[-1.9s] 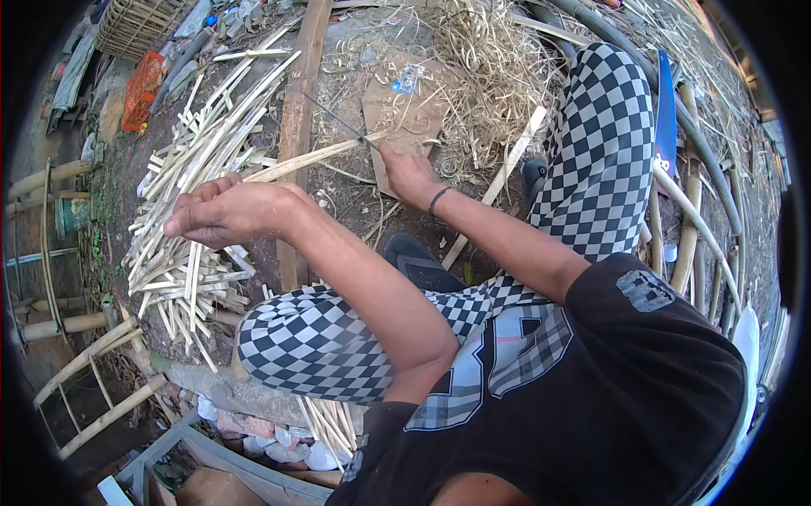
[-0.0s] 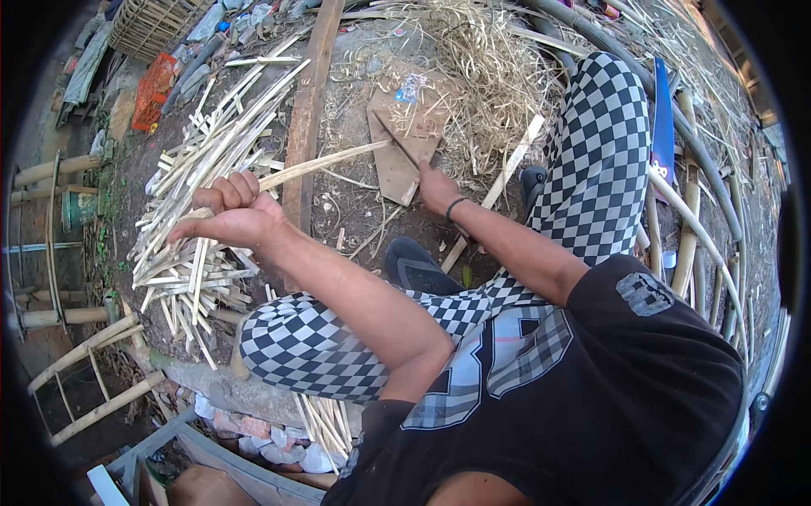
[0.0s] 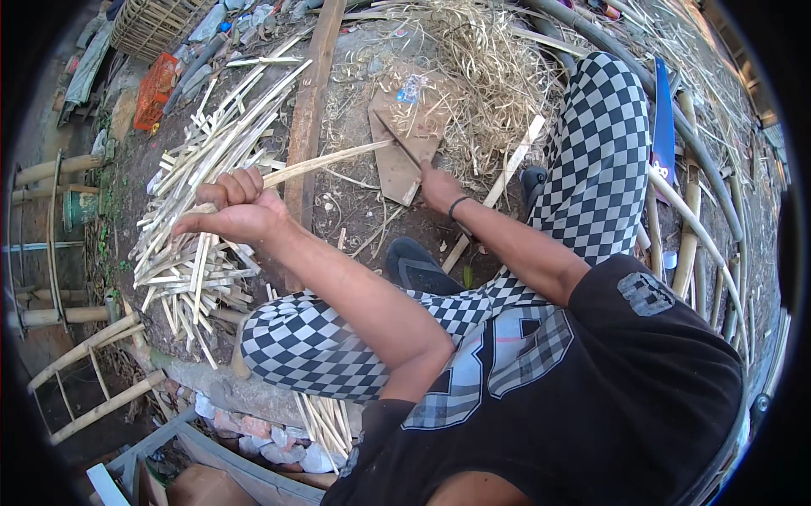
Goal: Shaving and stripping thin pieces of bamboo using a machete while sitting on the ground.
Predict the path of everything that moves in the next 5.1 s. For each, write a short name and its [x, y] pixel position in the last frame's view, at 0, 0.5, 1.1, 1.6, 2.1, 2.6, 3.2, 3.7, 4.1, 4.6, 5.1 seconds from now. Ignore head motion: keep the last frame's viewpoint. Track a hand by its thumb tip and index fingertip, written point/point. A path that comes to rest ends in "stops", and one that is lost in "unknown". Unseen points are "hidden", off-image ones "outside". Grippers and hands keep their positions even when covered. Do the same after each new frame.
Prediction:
machete: [403, 145] [339, 135] [329, 137] [402, 143] [401, 147] [370, 139] [363, 144] [270, 161] [315, 149] [390, 146] [413, 139]
thin bamboo strip: [308, 166] [318, 153] [311, 159] [317, 156] [300, 160] [308, 157] [297, 159] [300, 162] [301, 168] [288, 162] outside
left hand: [167, 238]/[219, 206] [176, 204]/[237, 184] [166, 224]/[224, 197] [169, 224]/[226, 194] [173, 219]/[222, 185] [171, 198]/[224, 187] [166, 203]/[219, 188] [167, 203]/[219, 190] [170, 214]/[220, 197] [152, 223]/[204, 204] [67, 87]/[76, 72]
right hand: [426, 178]/[424, 164] [367, 172]/[367, 159] [388, 178]/[380, 162] [415, 172]/[410, 160] [424, 180]/[422, 167] [397, 172]/[394, 160] [407, 182]/[404, 171] [345, 185]/[341, 172] [387, 184]/[375, 170] [416, 172]/[414, 164] [429, 14]/outside

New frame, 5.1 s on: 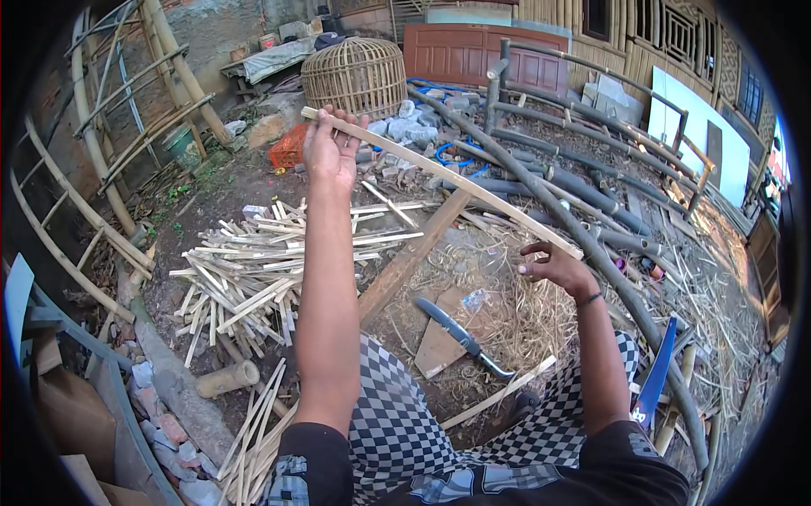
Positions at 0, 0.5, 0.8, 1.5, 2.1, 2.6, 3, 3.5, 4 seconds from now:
machete: [461, 336] [461, 336] [461, 336] [461, 336] [461, 336] [461, 336] [462, 334] [464, 334] [476, 342]
thin bamboo strip: [446, 173] [492, 179] [485, 186] [472, 189] [512, 232] [442, 219] [420, 245] [399, 255] [400, 256]
left hand: [319, 111]/[329, 109] [397, 149]/[397, 139] [402, 164]/[402, 141] [395, 176]/[397, 153] [476, 238]/[481, 205] [454, 223]/[456, 224] [429, 239]/[434, 242] [383, 199]/[390, 215] [374, 191]/[385, 217]
right hand: [522, 262]/[530, 233] [617, 212]/[600, 216] [609, 218]/[597, 222] [602, 216]/[588, 220] [543, 202]/[535, 204] [471, 260]/[483, 251] [480, 362]/[490, 348] [487, 363]/[497, 354] [480, 375]/[484, 381]

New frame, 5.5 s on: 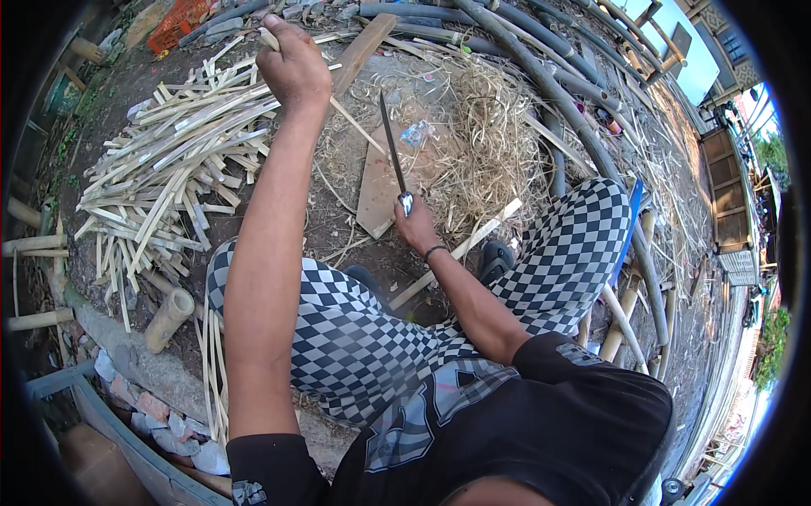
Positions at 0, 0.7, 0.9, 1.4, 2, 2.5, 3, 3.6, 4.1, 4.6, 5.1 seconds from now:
machete: [395, 162] [393, 129] [399, 167] [397, 159] [394, 156] [394, 167] [379, 146] [385, 135] [384, 185] [386, 134] [383, 142]
thin bamboo strip: [337, 105] [329, 112] [344, 108] [345, 104] [343, 109] [342, 109] [333, 114] [323, 117] [322, 106] stops
left hand: [271, 13]/[299, 47] [260, 23]/[289, 56] [274, 12]/[301, 46] [277, 13]/[306, 46] [276, 20]/[306, 52] [277, 18]/[306, 53] [277, 11]/[306, 49] [262, 19]/[294, 54] [253, 12]/[291, 41] [248, 13]/[283, 57] [253, 10]/[287, 55]
right hand: [395, 197]/[409, 194] [392, 179]/[404, 176] [400, 198]/[413, 192] [399, 194]/[411, 192] [397, 194]/[410, 192] [399, 206]/[412, 202] [385, 191]/[397, 192] [387, 195]/[399, 193] [388, 222]/[398, 221] [389, 184]/[401, 192] [389, 187]/[400, 195]

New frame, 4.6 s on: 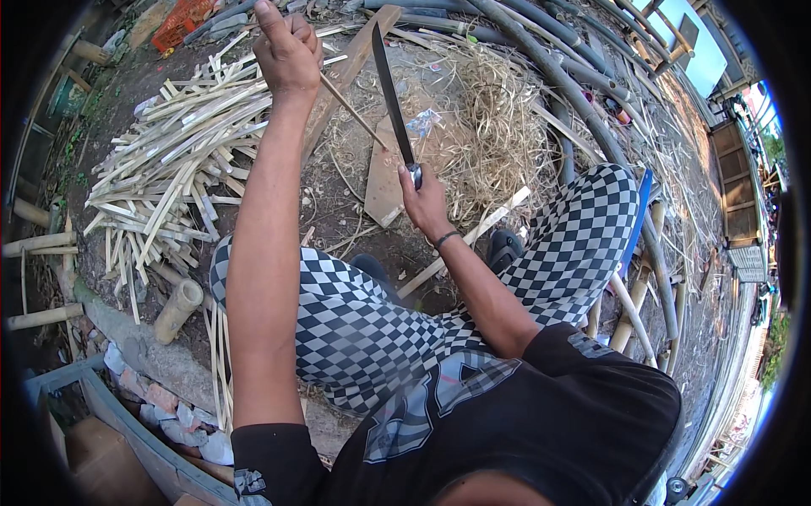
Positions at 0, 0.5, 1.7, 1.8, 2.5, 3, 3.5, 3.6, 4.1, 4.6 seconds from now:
machete: [398, 120] [395, 128] [393, 121] [401, 149] [379, 134] [373, 139] [391, 147] [380, 116] [391, 123] [416, 97]
thin bamboo strip: [335, 91] [336, 89] [327, 94] [349, 83] [331, 92] [324, 93] [323, 89] [327, 90] [330, 90] [314, 94]
left hand: [256, 1]/[292, 42] outside/[296, 40] [294, 2]/[287, 53] outside/[299, 47] [300, 5]/[293, 53] [302, 8]/[288, 50] [268, 3]/[283, 44] [249, 5]/[285, 37] [275, 9]/[287, 49] [241, 15]/[275, 46]
right hand: [401, 170]/[413, 178] [401, 173]/[412, 181] [394, 166]/[405, 176] [401, 177]/[414, 184] [388, 175]/[402, 181] [381, 177]/[397, 185] [393, 180]/[406, 187] [386, 162]/[400, 167] [400, 170]/[413, 177] [408, 151]/[420, 158]

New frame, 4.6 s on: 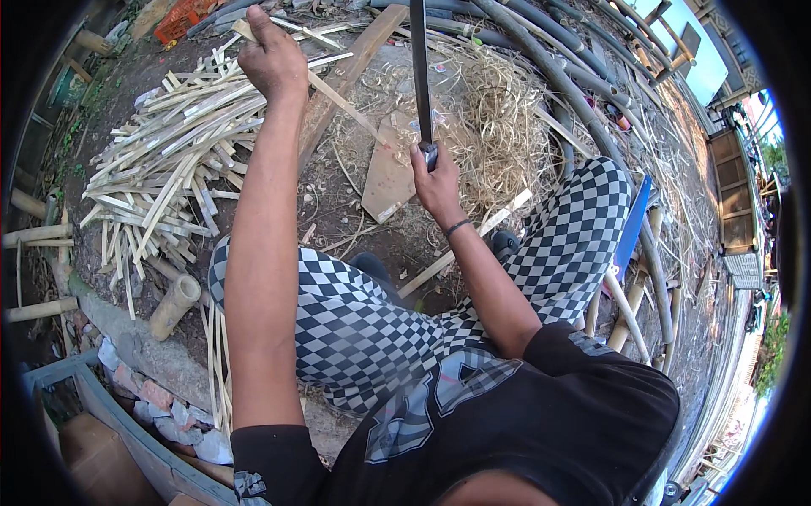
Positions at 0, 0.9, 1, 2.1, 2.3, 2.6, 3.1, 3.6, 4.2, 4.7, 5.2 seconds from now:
machete: [422, 95] [405, 176] [397, 171] [402, 156] [402, 162] [402, 169] [398, 171] [409, 146] [407, 163] [397, 170] [396, 174]
thin bamboo strip: [323, 87] [327, 83] [319, 89] [294, 99] [292, 103] [289, 109] [286, 104] [301, 96] [306, 93] [316, 67] [342, 83]
left hand: [253, 3]/[285, 37] [260, 9]/[290, 34] [255, 14]/[284, 38] [208, 51]/[243, 65] [205, 59]/[233, 71] [199, 68]/[222, 82] [204, 63]/[219, 78] [234, 33]/[239, 63] [235, 24]/[252, 57] [286, 16]/[295, 6] [327, 8]/[328, 5]
right hand: [413, 149]/[424, 157] [407, 213]/[421, 212] [404, 209]/[419, 209] [404, 203]/[417, 206] [405, 200]/[417, 206] [406, 206]/[419, 210] [403, 204]/[419, 209] [409, 191]/[420, 197] [406, 203]/[421, 208] [398, 216]/[415, 212] [398, 219]/[414, 211]

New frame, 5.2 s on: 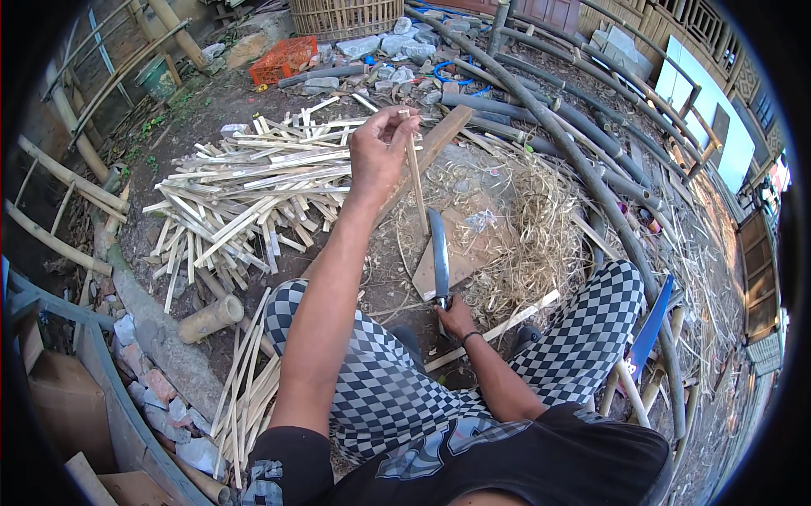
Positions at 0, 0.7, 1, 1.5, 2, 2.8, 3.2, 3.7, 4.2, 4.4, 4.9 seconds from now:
machete: [441, 263] [442, 261] [435, 260] [442, 262] [440, 261] [356, 275] [401, 250] [458, 237] [484, 189] [477, 186] [482, 180]
thin bamboo strip: [416, 177] [192, 355] hidden hidden hidden hidden hidden hidden hidden hidden hidden
thin bamboo strip: hidden hidden hidden [332, 166] [325, 79] [309, 91] [348, 109] [377, 137] [431, 171] [424, 182] [443, 169]
left hand: [414, 113]/[414, 110] [208, 183]/[189, 179] [284, 178]/[267, 171] [344, 176]/[341, 173] [335, 39]/[326, 32] [305, 48]/[296, 41] [334, 69]/[331, 63] [365, 88]/[362, 84] [432, 119]/[417, 95] [422, 106]/[414, 69] [434, 106]/[443, 84]
right hand: [436, 304]/[451, 299] [434, 303]/[448, 297] [433, 305]/[447, 297] [434, 307]/[447, 299] [433, 303]/[447, 296] [387, 303]/[398, 294] [406, 291]/[419, 290] [441, 263]/[445, 272] [470, 230]/[476, 238] [472, 230]/[481, 223] [478, 223]/[478, 221]

